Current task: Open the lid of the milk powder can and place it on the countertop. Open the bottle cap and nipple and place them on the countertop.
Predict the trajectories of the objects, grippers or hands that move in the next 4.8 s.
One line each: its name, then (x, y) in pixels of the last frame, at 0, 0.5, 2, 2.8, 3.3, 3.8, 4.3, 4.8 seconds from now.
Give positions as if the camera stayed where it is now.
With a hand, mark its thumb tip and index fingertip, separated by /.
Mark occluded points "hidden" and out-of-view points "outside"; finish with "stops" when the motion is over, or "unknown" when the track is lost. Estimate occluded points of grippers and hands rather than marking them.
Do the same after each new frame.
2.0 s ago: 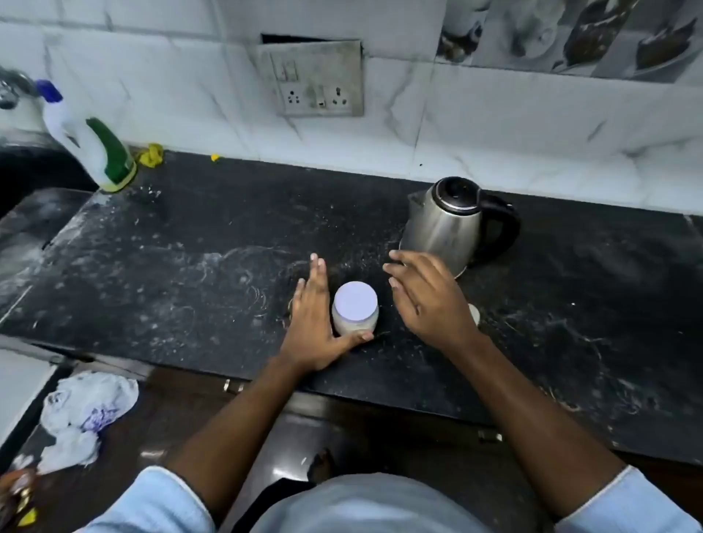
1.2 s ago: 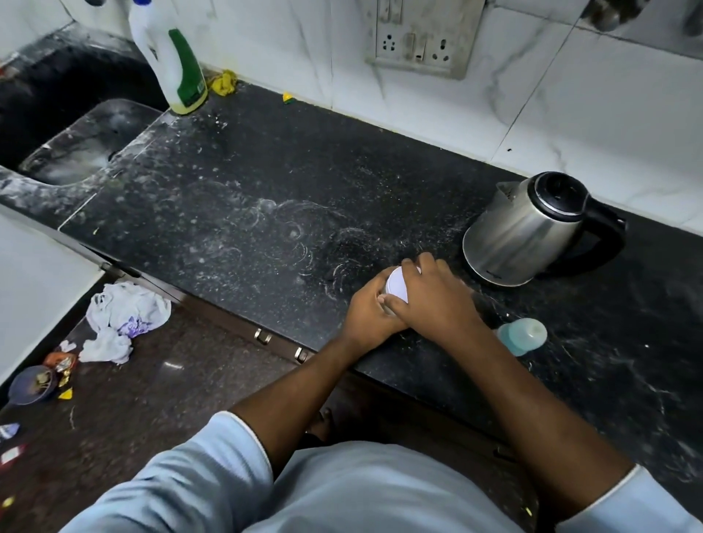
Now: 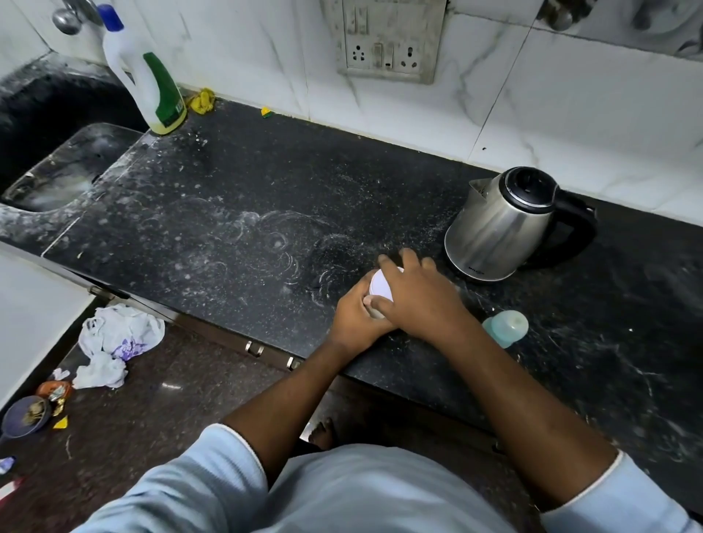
lavender jar lid: (387, 286) (386, 286) (380, 250) (318, 283) (312, 282) stops
milk powder jar: (375, 308) (374, 308) (390, 299) stops
clear bottle cap: (512, 324) (512, 324) (512, 324) (512, 324) (512, 324) (508, 325) (499, 331) (503, 335)
bottle nipple with teal ring: (503, 330) (503, 330) (503, 330) (503, 330) (503, 330) (496, 334) stops
left hand: (400, 315)/(387, 277) (402, 315)/(390, 278) (382, 276)/(392, 232) (319, 310)/(315, 243) (401, 296)/(388, 226) (524, 371)/(503, 312) (499, 362)/(493, 341) (501, 360)/(493, 334)
right hand: (372, 300)/(383, 260) (375, 299)/(380, 262) (377, 321)/(406, 280) (378, 324)/(406, 282) (410, 318)/(436, 275) (514, 321)/(522, 308) (504, 345)/(497, 315) (502, 359)/(485, 310)

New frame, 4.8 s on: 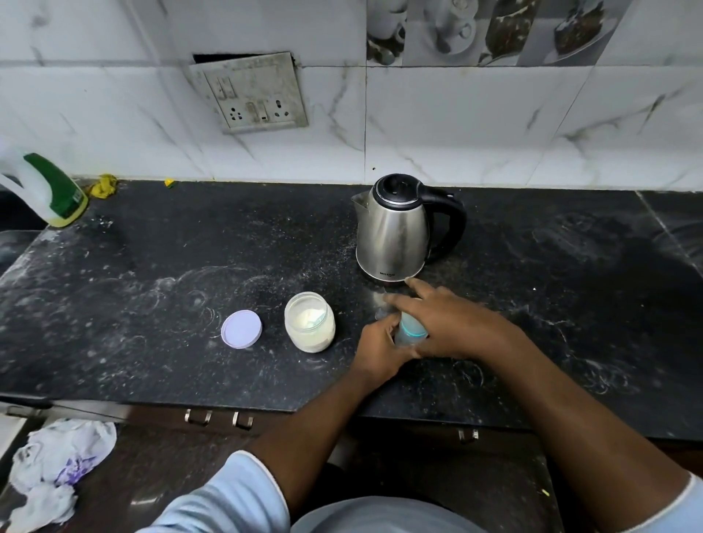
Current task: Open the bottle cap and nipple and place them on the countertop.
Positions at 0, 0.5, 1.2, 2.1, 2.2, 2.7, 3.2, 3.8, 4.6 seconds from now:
clear bottle cap: (412, 323) (474, 275) (482, 315) stops
right hand: (413, 346)/(389, 305) (469, 281)/(470, 252) (475, 332)/(486, 312) (403, 327)/(413, 304) (417, 332)/(407, 311) (407, 328)/(413, 300) (409, 339)/(425, 293) stops

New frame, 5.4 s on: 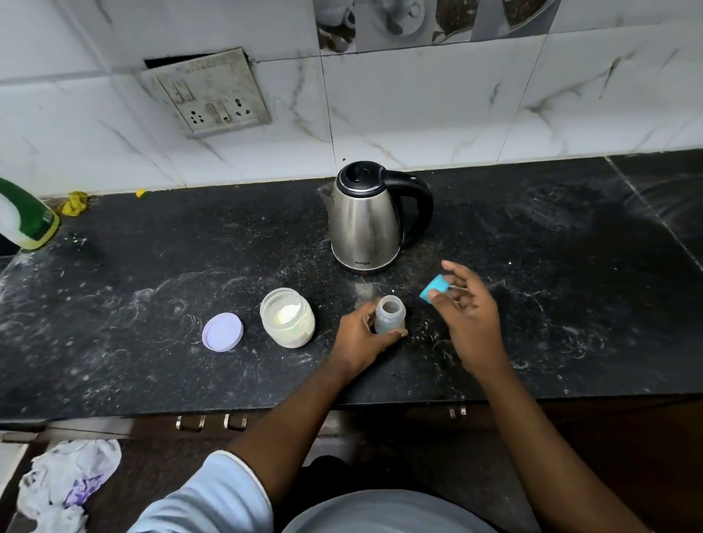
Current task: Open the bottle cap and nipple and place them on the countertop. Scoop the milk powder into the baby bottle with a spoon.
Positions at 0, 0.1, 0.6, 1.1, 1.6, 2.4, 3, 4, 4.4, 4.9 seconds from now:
bottle nipple with teal ring: (436, 289) (460, 295) (462, 324) (460, 325) (457, 325) (451, 326) stops
mint green measuring spoon: (292, 315) (292, 315) (292, 315) (292, 315) (292, 315) (285, 317) (280, 319) (278, 315) (280, 306) (348, 285)
left hand: (403, 335)/(392, 305) (403, 336)/(391, 306) (405, 335)/(395, 304) (405, 336)/(393, 304) (400, 339)/(360, 283) (304, 337)/(274, 293) (301, 335)/(274, 296) (300, 335)/(275, 297) (300, 335)/(275, 296) (302, 309)/(268, 270)
right hand: (432, 294)/(442, 265) (457, 302)/(463, 277) (465, 337)/(462, 316) (465, 335)/(465, 312) (423, 299)/(420, 283) (290, 299)/(287, 294) (289, 307)/(282, 298) (276, 313)/(283, 314) (292, 294)/(294, 303) (372, 283)/(365, 288)

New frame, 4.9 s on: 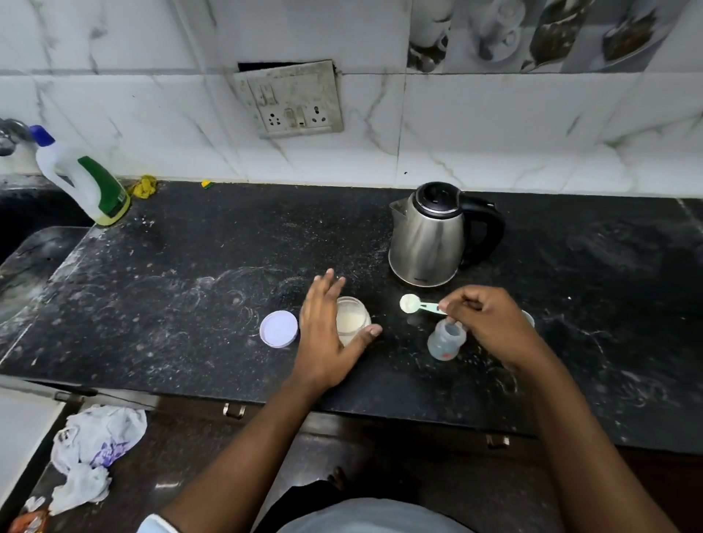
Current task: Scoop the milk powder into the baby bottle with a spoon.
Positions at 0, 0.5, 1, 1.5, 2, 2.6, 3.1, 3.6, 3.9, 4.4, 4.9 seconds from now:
milk powder jar: (351, 323) (351, 323) (351, 323) (351, 323) (351, 323) (351, 323) (351, 323) (351, 323) (351, 323) (347, 326) (338, 329)
mint green measuring spoon: (420, 304) (494, 325) (469, 321) (466, 323) (464, 328) (463, 330) (464, 329) (467, 316) (443, 292) (348, 308) hidden
left hand: (377, 323)/(342, 279) (477, 360)/(450, 313) (469, 353)/(453, 323) (470, 352)/(451, 320) (469, 352)/(451, 321) (468, 353)/(450, 322) (470, 354)/(452, 323) (472, 357)/(451, 316) (437, 330)/(412, 287) (361, 344)/(324, 294) (359, 341)/(337, 304)
right hand: (446, 306)/(440, 311) (522, 337)/(515, 340) (494, 331)/(490, 331) (494, 334)/(490, 329) (488, 338)/(484, 333) (488, 339)/(484, 333) (491, 338)/(487, 332) (498, 323)/(491, 323) (474, 291)/(469, 292) (366, 294)/(361, 295) (343, 307)/(344, 308)

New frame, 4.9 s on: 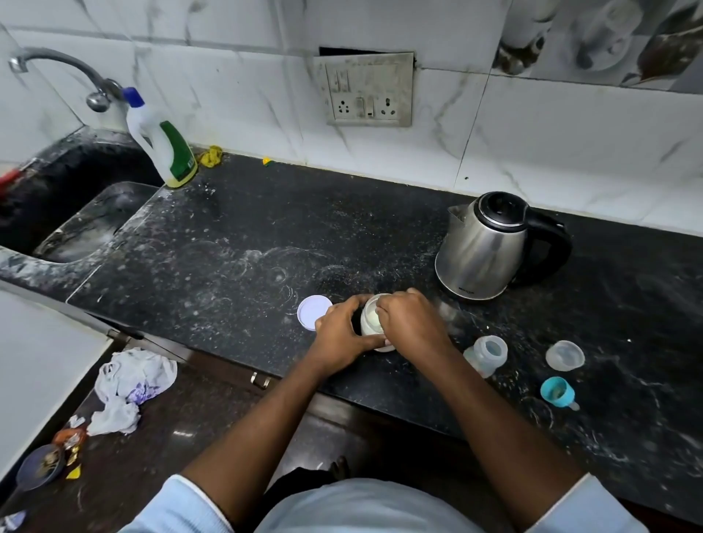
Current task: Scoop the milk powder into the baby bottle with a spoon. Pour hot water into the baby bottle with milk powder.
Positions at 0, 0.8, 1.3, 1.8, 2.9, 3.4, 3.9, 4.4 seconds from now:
clear baby bottle: (485, 356) (485, 356) (487, 356) (487, 354) (515, 304) (515, 313) stops
steel electric kettle: (488, 246) (488, 246) (489, 246) (502, 246) (701, 269) (694, 266) (695, 268) outside
left hand: (394, 341)/(378, 300) (452, 339)/(425, 269) (506, 383)/(492, 339) (501, 376)/(489, 345) (538, 329)/(523, 284) (536, 339)/(524, 291) (541, 341)/(528, 293) (542, 341)/(530, 294)
right hand: (384, 304)/(384, 305) (590, 269)/(580, 267) (577, 227)/(564, 247) (585, 220)/(574, 233) outside outside outside outside

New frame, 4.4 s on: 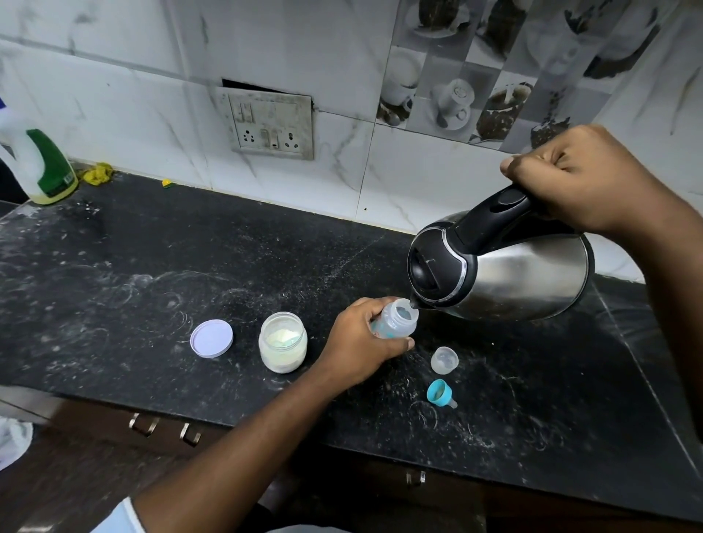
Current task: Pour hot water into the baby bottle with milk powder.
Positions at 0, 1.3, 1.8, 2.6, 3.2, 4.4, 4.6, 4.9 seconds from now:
clear baby bottle: (394, 321) (386, 323) (388, 326) (392, 325) (391, 324) (394, 317) (387, 333) (382, 355)
steel electric kettle: (500, 264) (495, 259) (501, 258) (504, 260) (499, 259) (496, 278) (499, 260) (434, 255)
left hand: (413, 341)/(403, 301) (406, 344)/(394, 305) (407, 348)/(396, 307) (410, 347)/(399, 306) (411, 344)/(398, 306) (413, 339)/(403, 300) (405, 353)/(394, 320) (397, 376)/(388, 344)
right hand: (509, 158)/(564, 187) (491, 153)/(556, 182) (496, 152)/(559, 178) (498, 158)/(561, 180) (492, 165)/(552, 184) (539, 188)/(556, 228) (590, 186)/(578, 217) (516, 238)/(502, 248)

